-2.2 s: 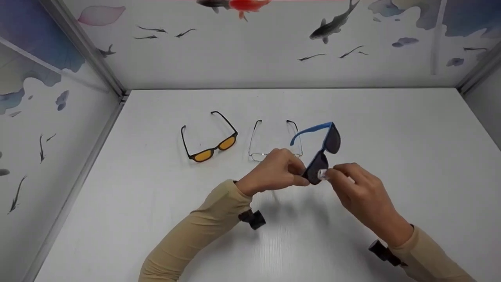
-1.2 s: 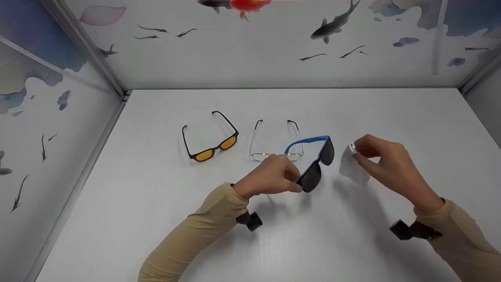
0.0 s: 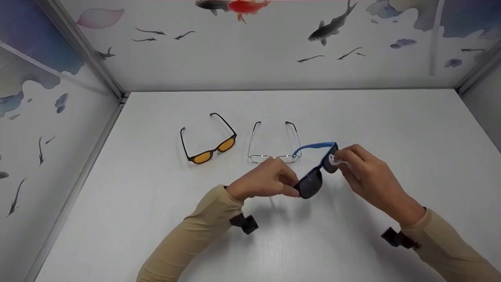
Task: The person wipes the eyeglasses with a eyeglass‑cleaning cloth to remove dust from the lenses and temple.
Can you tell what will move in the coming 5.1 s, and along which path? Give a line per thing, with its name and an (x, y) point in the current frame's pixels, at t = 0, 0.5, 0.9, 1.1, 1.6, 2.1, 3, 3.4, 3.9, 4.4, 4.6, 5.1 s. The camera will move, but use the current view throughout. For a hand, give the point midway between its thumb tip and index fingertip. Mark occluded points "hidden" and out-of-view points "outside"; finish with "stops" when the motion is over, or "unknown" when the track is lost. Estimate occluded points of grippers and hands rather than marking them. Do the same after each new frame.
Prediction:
blue-framed sunglasses: (320, 167) (319, 165) (319, 164) (315, 164) (317, 165) (322, 179) (322, 141) (332, 140) (327, 151) (325, 149) (331, 148) (334, 153)
white cleaning cloth: (335, 161) (330, 167) (326, 165) (336, 163) (332, 168) (342, 162) (322, 173) (313, 157) (308, 159) (314, 156) (307, 156) (309, 163)
left hand: (302, 196) (301, 194) (300, 194) (298, 195) (299, 195) (297, 202) (303, 170) (306, 170) (301, 174) (303, 175) (309, 176) (311, 176)
right hand: (340, 163) (337, 168) (333, 166) (338, 164) (335, 169) (344, 159) (335, 164) (320, 155) (314, 161) (318, 158) (315, 158) (317, 165)

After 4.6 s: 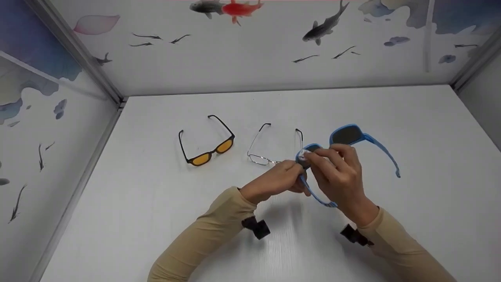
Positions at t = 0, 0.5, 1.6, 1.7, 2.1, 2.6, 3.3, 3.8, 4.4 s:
blue-framed sunglasses: (327, 146) (330, 151) (324, 155) (321, 157) (318, 159) (317, 159) (316, 158) (317, 158) (316, 152)
white cleaning cloth: (303, 155) (305, 162) (300, 169) (306, 165) (334, 142) (336, 151) (337, 145) (338, 144) (332, 165)
left hand: (306, 174) (308, 174) (301, 176) (298, 178) (298, 180) (297, 178) (296, 179) (297, 179) (297, 174)
right hand: (312, 157) (313, 163) (307, 168) (314, 168) (339, 147) (344, 151) (342, 147) (342, 146) (335, 146)

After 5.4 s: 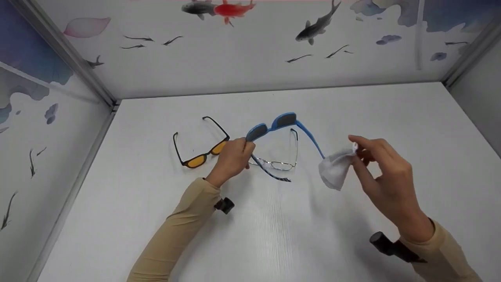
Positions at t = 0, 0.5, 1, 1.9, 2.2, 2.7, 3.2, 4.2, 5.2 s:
blue-framed sunglasses: (271, 128) (278, 132) (294, 145) (276, 128) (270, 121) (286, 135) (301, 146) (291, 145) (301, 143)
white cleaning cloth: (336, 168) (326, 173) (331, 156) (322, 175) (317, 176) (325, 166) (331, 158) (324, 189) (289, 174)
left hand: (254, 151) (257, 152) (270, 164) (258, 148) (255, 142) (264, 154) (278, 164) (273, 154) (286, 162)
right hand: (353, 150) (340, 162) (341, 145) (332, 164) (330, 166) (335, 155) (341, 146) (340, 180) (298, 170)

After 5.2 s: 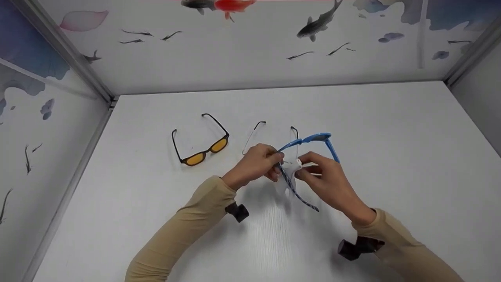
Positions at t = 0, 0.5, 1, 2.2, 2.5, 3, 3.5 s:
blue-framed sunglasses: (301, 141) (301, 140) (285, 133) (309, 131) (307, 128) (328, 109) (351, 146)
white cleaning cloth: (290, 173) (292, 167) (300, 202) (291, 172) (300, 180) (345, 174) (349, 180)
left hand: (287, 160) (288, 161) (270, 153) (292, 153) (293, 148) (304, 128) (323, 142)
right hand: (298, 169) (298, 165) (312, 195) (295, 160) (307, 170) (358, 164) (368, 169)

